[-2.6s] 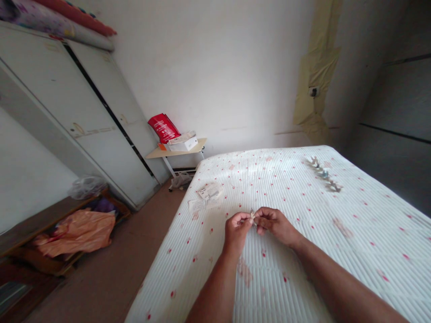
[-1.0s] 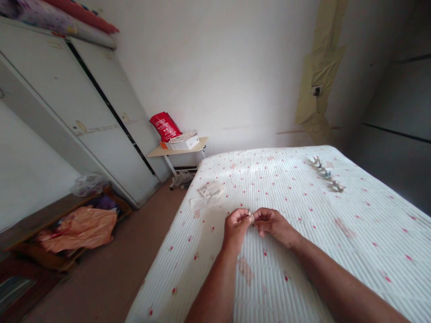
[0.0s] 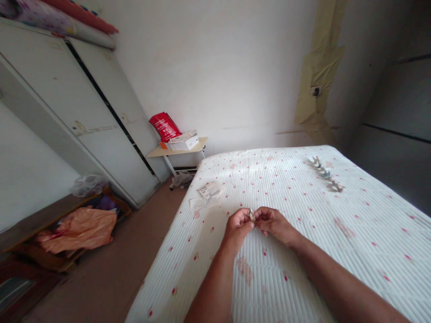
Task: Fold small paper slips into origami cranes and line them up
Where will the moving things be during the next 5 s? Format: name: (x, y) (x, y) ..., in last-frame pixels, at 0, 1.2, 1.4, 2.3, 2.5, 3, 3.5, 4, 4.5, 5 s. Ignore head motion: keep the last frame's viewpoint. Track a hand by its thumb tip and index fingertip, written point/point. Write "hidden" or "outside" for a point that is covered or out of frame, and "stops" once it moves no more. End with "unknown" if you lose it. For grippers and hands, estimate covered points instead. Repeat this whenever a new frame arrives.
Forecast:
left hand: (255, 224)/(255, 218) (257, 224)/(257, 210) (257, 224)/(258, 211) (253, 224)/(253, 215) (254, 223)/(253, 214) (254, 222)/(253, 214) (254, 223)/(253, 214) (254, 222)/(252, 212) (256, 222)/(253, 211) (248, 219)/(251, 216)
right hand: (256, 225)/(255, 222) (258, 227)/(255, 223) (258, 229)/(255, 223) (254, 220)/(256, 222) stops

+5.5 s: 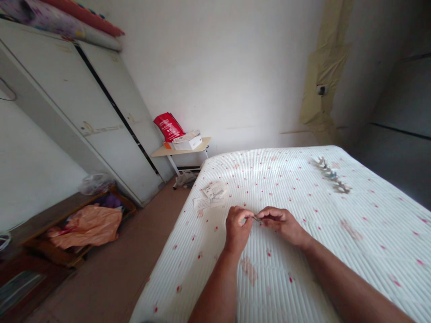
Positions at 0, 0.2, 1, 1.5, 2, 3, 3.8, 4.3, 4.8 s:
left hand: (249, 218)/(254, 218) (249, 219)/(255, 220) (253, 220)/(256, 218) (253, 218)/(253, 216) (253, 219)/(255, 219) (254, 222)/(255, 220) stops

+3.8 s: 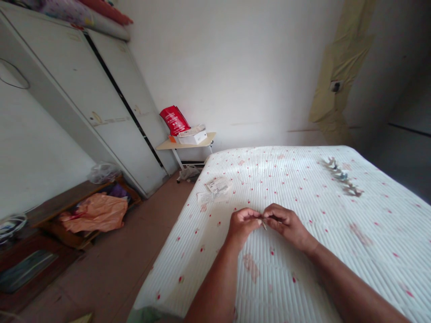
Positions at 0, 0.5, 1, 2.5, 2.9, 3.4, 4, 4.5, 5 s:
left hand: (261, 221)/(261, 218) (261, 223)/(260, 219) (260, 221)/(258, 216) (267, 226)/(263, 215) (268, 226)/(263, 218) (266, 224)/(262, 220) (262, 222)/(258, 211) stops

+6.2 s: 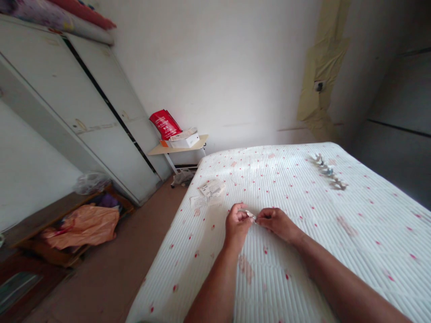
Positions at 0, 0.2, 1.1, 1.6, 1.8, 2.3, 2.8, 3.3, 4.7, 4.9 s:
left hand: (253, 219)/(247, 208) (254, 221)/(250, 208) (252, 221)/(255, 207) (251, 219)/(248, 205) (250, 220)/(248, 208) (251, 221)/(251, 220) (250, 231)/(255, 227) (251, 229)/(254, 226) (252, 225)/(251, 220) (250, 223)/(253, 221)
right hand: (257, 221)/(259, 225) (257, 219)/(259, 223) (260, 219)/(260, 225) (259, 220)/(258, 219) (260, 221)/(259, 223) (262, 232)/(258, 233) (266, 230)/(260, 234) (262, 226)/(256, 227) (258, 221)/(255, 220) (259, 221)/(257, 222)

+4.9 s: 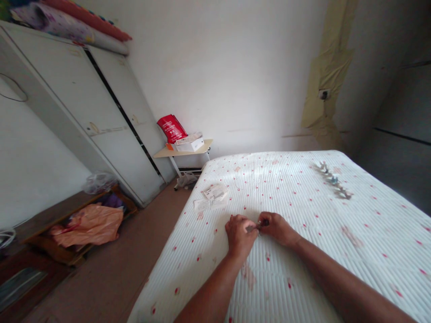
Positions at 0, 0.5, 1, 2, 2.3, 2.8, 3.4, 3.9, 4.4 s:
small folded paper crane: (255, 227) (259, 228) (263, 230) stops
left hand: (253, 229)/(255, 227) (255, 228)/(257, 233) (259, 238)/(265, 236) (262, 239)/(262, 244) (262, 239)/(263, 243) (262, 241)/(265, 241) (262, 248)/(270, 241) stops
right hand: (262, 227)/(260, 228) (261, 227)/(263, 234) (266, 231)/(268, 237) (270, 236)/(269, 241) (271, 232)/(270, 238) (272, 231)/(271, 235) stops

